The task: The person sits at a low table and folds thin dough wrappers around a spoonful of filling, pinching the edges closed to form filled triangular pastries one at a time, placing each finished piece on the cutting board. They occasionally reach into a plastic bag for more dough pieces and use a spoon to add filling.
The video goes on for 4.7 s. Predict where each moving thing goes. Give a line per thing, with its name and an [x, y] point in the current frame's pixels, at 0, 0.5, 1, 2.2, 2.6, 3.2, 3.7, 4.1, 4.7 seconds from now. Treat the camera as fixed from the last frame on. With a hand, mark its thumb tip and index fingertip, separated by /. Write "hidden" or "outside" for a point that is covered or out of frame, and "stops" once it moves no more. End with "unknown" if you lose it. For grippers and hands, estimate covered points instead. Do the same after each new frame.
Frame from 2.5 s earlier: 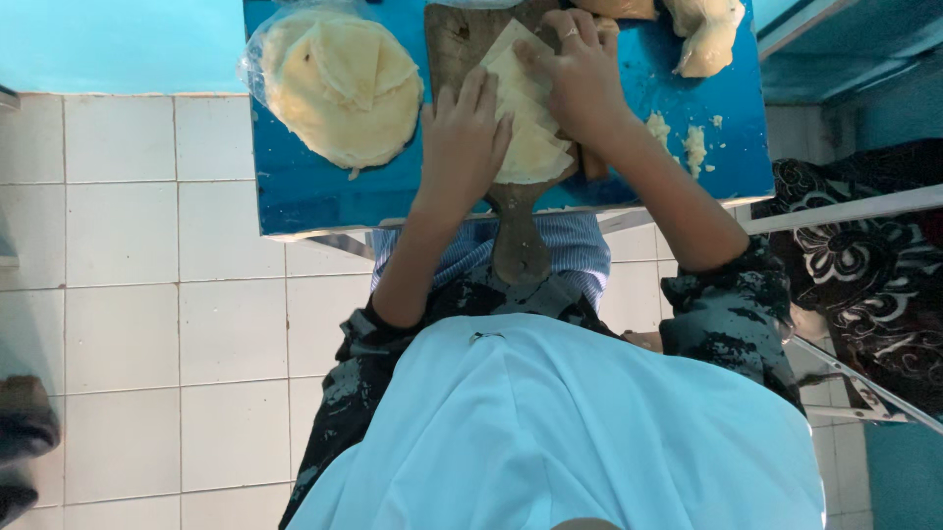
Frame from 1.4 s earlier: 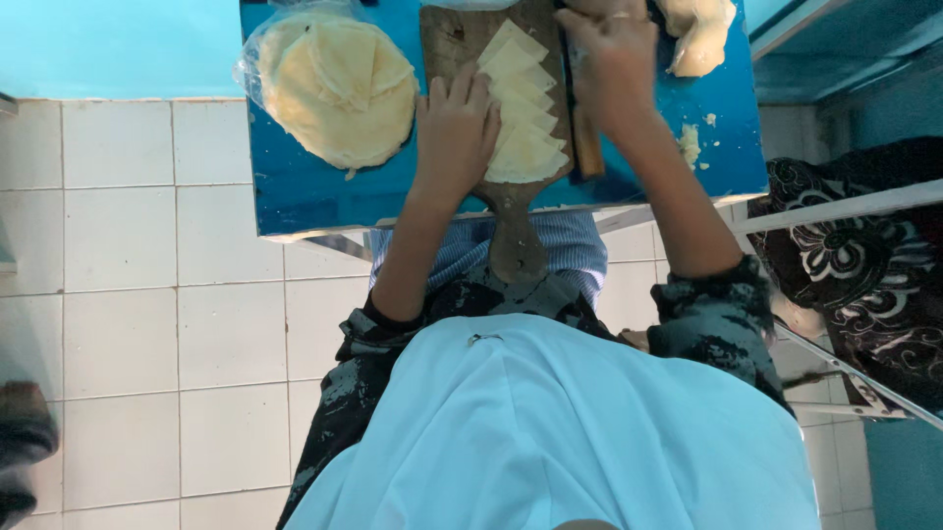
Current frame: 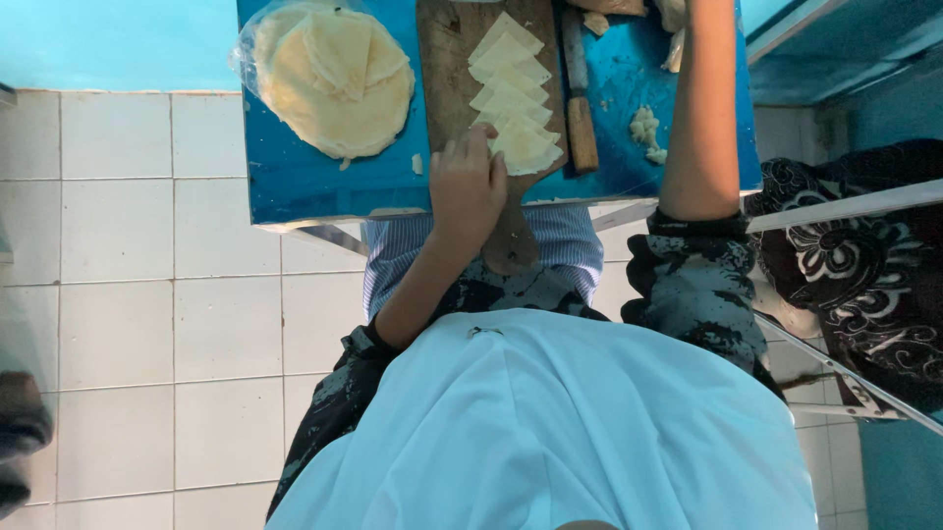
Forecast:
left hand: [499, 158]/[492, 133] [497, 162]/[492, 132] [489, 162]/[486, 132] [491, 155]/[493, 135] [503, 162]/[503, 137] [511, 162]/[511, 138] [510, 166]/[513, 151] [516, 183]/[513, 162] [511, 180]/[512, 162]

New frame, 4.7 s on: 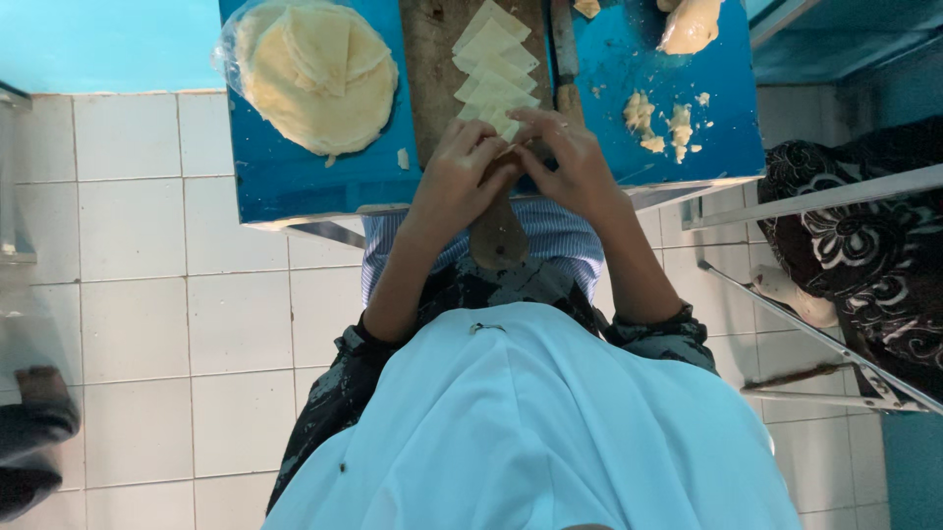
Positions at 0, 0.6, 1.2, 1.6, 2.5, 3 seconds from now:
left hand: [502, 167]/[502, 149] [495, 144]/[498, 131] [494, 148]/[498, 138] [490, 137]/[493, 130] [488, 139]/[488, 125] [489, 119]/[487, 114]
right hand: [517, 151]/[515, 113] [514, 137]/[505, 87] [516, 141]/[499, 84] [514, 130]/[502, 81] [511, 132]/[502, 83] [507, 120]/[502, 84]

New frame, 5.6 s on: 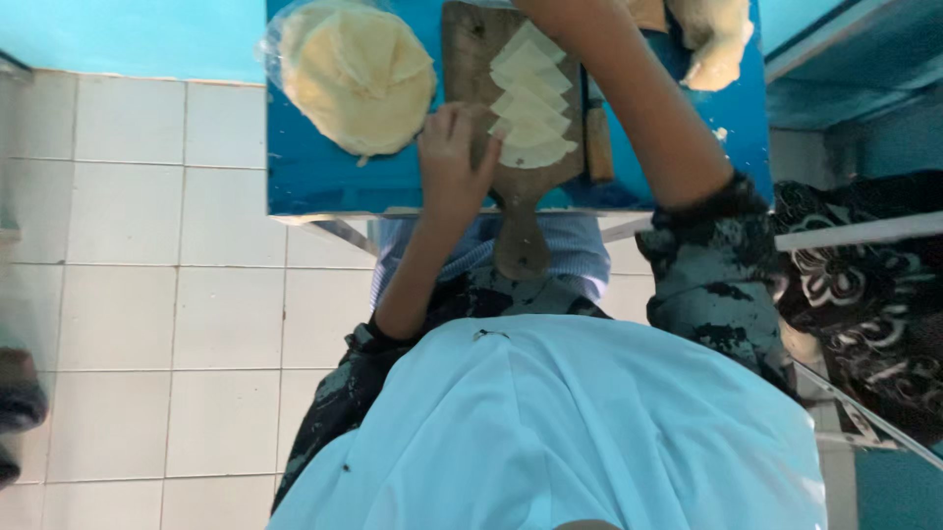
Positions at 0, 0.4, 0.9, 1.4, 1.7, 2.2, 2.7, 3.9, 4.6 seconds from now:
knife with wooden handle: [595, 103] [595, 103] [595, 103] [595, 103] [595, 103] [595, 103] [595, 103] [600, 168] [564, 220]
triangular dough wrapper: hidden hidden hidden [500, 10] [529, 150] [538, 180] [530, 186] [483, 171] hidden
left hand: [500, 135]/[487, 114] [504, 147]/[491, 121] [503, 149]/[489, 122] [477, 131]/[459, 99] [523, 162]/[520, 132] [526, 197]/[524, 170] [518, 205]/[514, 178] [478, 186]/[479, 167] [468, 184]/[465, 166]

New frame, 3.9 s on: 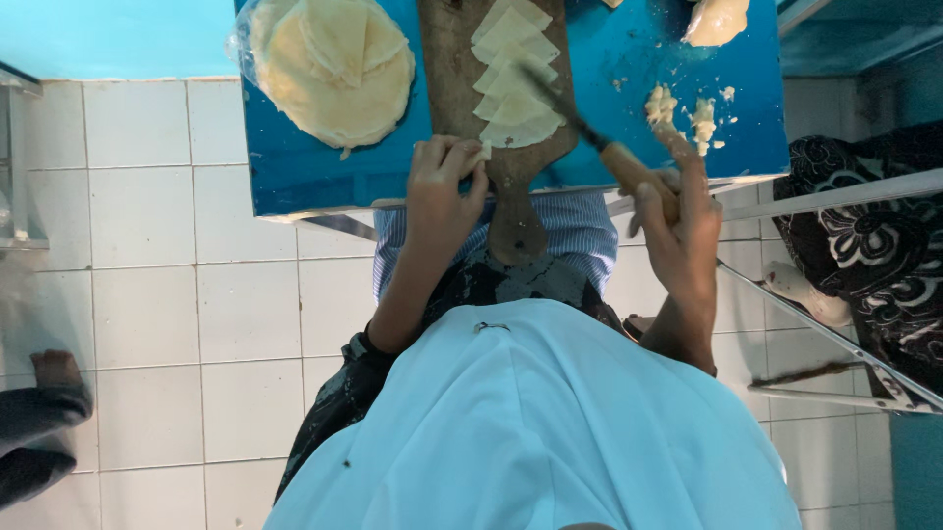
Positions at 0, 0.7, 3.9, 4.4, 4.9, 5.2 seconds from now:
white plastic spoon: hidden hidden hidden hidden outside [568, 113]
knife with wooden handle: [598, 141] [564, 199] [607, 63] stops
left hand: [478, 168]/[477, 148] [468, 166]/[464, 149] [532, 248]/[526, 198] [496, 171]/[490, 158] [481, 149]/[469, 123] [494, 150]/[483, 136]
right hand: [645, 186]/[669, 134] [596, 236]/[602, 166] unknown

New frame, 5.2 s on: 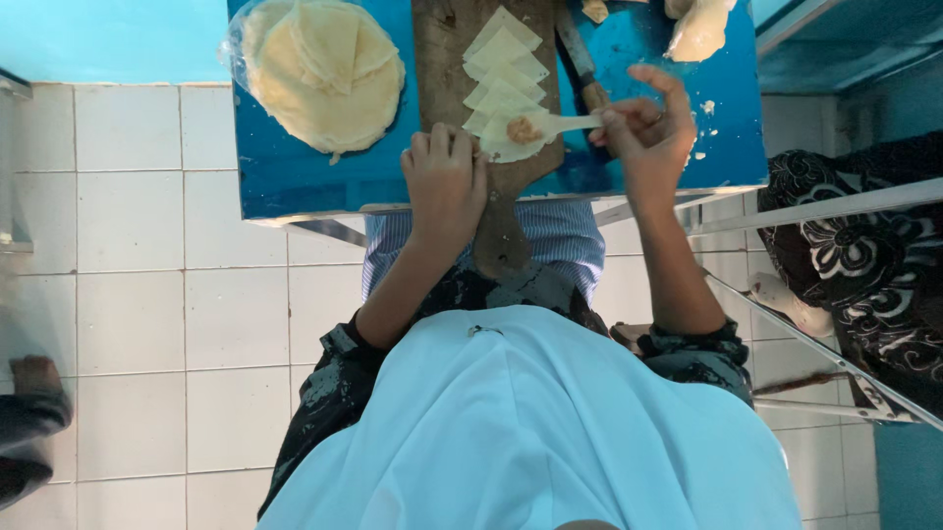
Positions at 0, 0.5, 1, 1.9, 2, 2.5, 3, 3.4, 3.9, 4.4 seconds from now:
white plastic spoon: [556, 125] [544, 127] [547, 125] [554, 121] [554, 122] [551, 121] [551, 120] [548, 123] [612, 41] hidden
left hand: [484, 160]/[473, 147] [486, 146]/[491, 124] [490, 153]/[505, 127] [489, 147]/[494, 121] [486, 146]/[490, 118] [489, 143]/[492, 120] [498, 152]/[512, 122] [490, 144]/[494, 117] [495, 137]/[495, 122] [496, 145]/[497, 122]
right hand: [610, 114]/[637, 70] [596, 122]/[619, 95] [596, 121]/[620, 92] [608, 122]/[633, 96] [610, 123]/[635, 99] [609, 129]/[638, 106] [606, 127]/[631, 104] [613, 132]/[636, 113] [678, 34]/[721, 8] [617, 1]/outside

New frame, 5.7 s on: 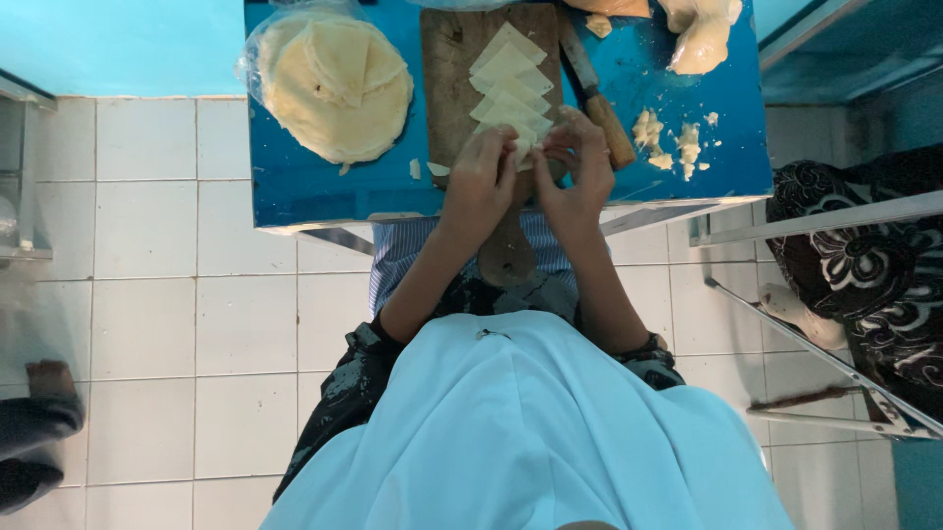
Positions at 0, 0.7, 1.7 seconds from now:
right hand: [535, 151]/[562, 110] [534, 172]/[534, 138] [530, 145]/[524, 100]

